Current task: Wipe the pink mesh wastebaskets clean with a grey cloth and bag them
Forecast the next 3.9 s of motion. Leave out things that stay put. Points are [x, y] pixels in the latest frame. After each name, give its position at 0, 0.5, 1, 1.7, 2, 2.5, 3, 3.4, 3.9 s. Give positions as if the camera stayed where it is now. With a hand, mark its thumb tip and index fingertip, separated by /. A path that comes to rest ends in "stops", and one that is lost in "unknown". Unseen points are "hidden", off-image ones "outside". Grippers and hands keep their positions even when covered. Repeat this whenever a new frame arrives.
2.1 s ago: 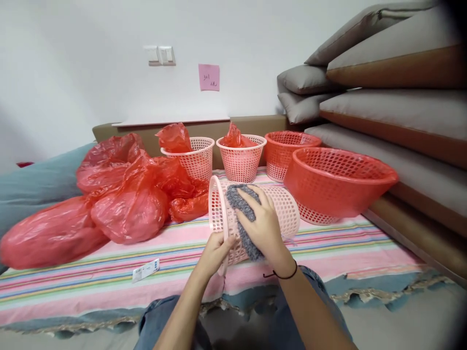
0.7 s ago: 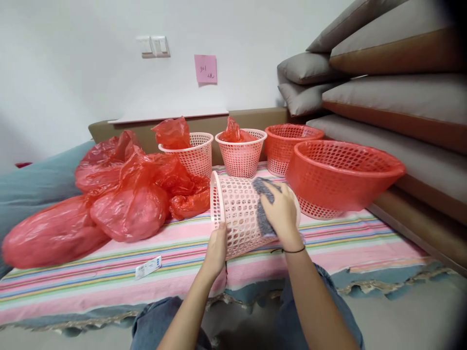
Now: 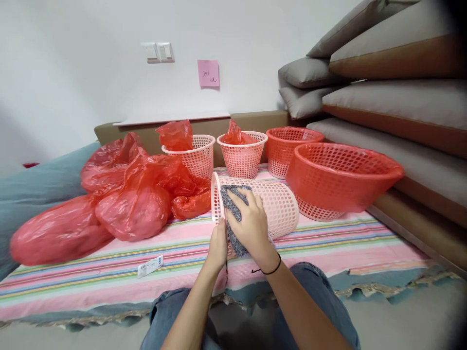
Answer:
pink mesh wastebasket: [252, 212] [252, 209] [252, 213] [251, 213] [251, 211] [250, 211] [252, 207] [253, 205] [245, 198]
grey cloth: [235, 216] [239, 239] [235, 214] [240, 214] [245, 230] [245, 260] [266, 208] [288, 213] [247, 218]
left hand: [223, 215]/[238, 216] [221, 214]/[235, 220] [223, 216]/[236, 218] [223, 217]/[239, 232] [226, 219]/[242, 233] [224, 216]/[238, 230] unknown
right hand: [228, 208]/[225, 191] [234, 235]/[231, 216] [229, 202]/[229, 186] [236, 203]/[234, 188] [242, 219]/[237, 202] [242, 248]/[234, 230] [264, 197]/[262, 185] [287, 202]/[289, 192] [244, 212]/[240, 197]

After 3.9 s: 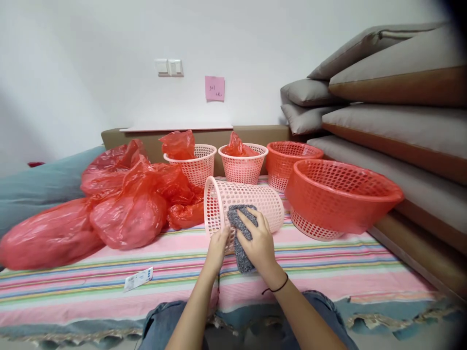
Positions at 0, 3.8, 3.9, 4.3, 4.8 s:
pink mesh wastebasket: [243, 212] [256, 234] stops
grey cloth: [243, 234] hidden [309, 229] [261, 225] [262, 228]
left hand: [230, 222]/[238, 230] [218, 217]/[218, 209] [219, 219]/[229, 220] [221, 225]/[235, 225] [225, 231]/[239, 232]

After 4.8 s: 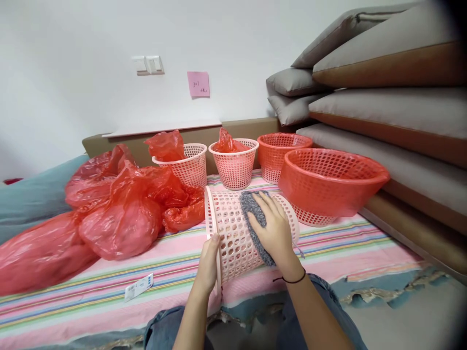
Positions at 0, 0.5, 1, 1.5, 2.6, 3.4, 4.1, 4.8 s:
pink mesh wastebasket: [250, 229] [239, 221] [240, 222] [241, 226] [242, 221] [240, 223] [240, 224] [236, 223]
grey cloth: [257, 223] [250, 221] [227, 237] [262, 219] [275, 213] [237, 224] [226, 234] [267, 211]
left hand: [220, 231]/[235, 230] [223, 226]/[241, 228] [213, 225]/[225, 219] [218, 231]/[233, 229] [230, 251]/[230, 263] [215, 232]/[233, 235] [210, 235]/[227, 232] [213, 231]/[236, 230]
right hand: [252, 212]/[255, 194] [248, 212]/[247, 196] [217, 234]/[215, 210] [259, 209]/[261, 196] [275, 200]/[279, 191] [235, 214]/[234, 198] [223, 224]/[221, 205] [260, 199]/[266, 187]

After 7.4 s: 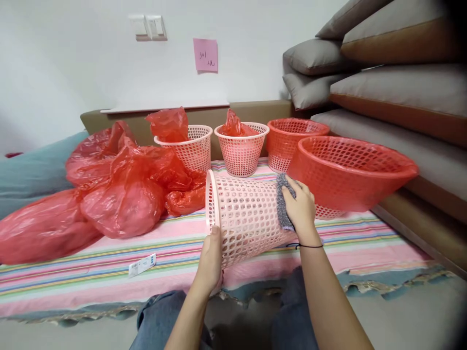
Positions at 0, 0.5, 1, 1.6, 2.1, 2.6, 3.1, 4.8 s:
pink mesh wastebasket: hidden hidden [248, 210] [244, 209] [244, 207] [245, 206] [245, 208] [254, 218]
grey cloth: [285, 202] [238, 211] [258, 209] [273, 203] [271, 200] [234, 220] [254, 213] [280, 206]
right hand: [284, 186]/[284, 175] [233, 205]/[225, 185] [254, 201]/[250, 184] [271, 190]/[271, 177] [272, 189]/[272, 176] [227, 220]/[219, 202] [250, 208]/[246, 191] [276, 193]/[275, 179]

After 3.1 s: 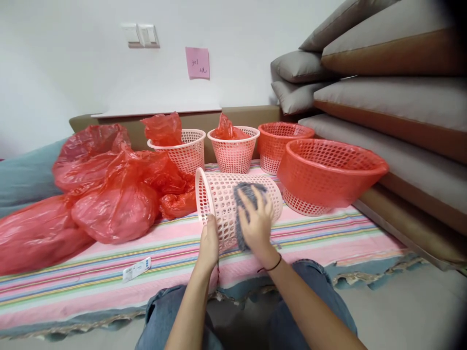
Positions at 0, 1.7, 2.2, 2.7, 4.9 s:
pink mesh wastebasket: [238, 207] [246, 216] [241, 211] [240, 209] [253, 247]
grey cloth: [247, 212] [271, 204] [264, 201] [228, 217] [278, 249]
left hand: [210, 213]/[228, 209] [203, 213]/[224, 219] [210, 210]/[228, 214] [208, 206]/[223, 205] [210, 240]/[224, 239]
right hand: [242, 208]/[239, 192] [267, 192]/[266, 180] [264, 190]/[264, 177] [223, 220]/[215, 202] [275, 235]/[273, 214]

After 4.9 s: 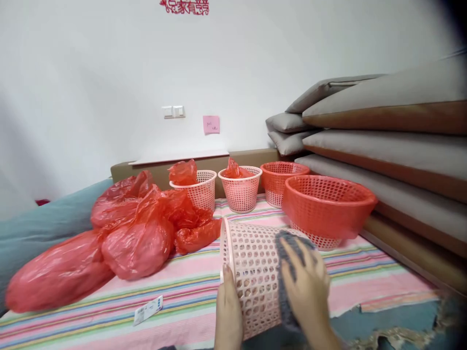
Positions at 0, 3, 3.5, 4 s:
grey cloth: [290, 276] [244, 277] [300, 265] [300, 266]
left hand: [229, 264]/[241, 267] [221, 267]/[232, 267] [224, 276]/[244, 282] [224, 277]/[242, 286]
right hand: [286, 262]/[282, 242] [239, 257]/[230, 237] [298, 245]/[294, 233] [298, 247]/[294, 234]

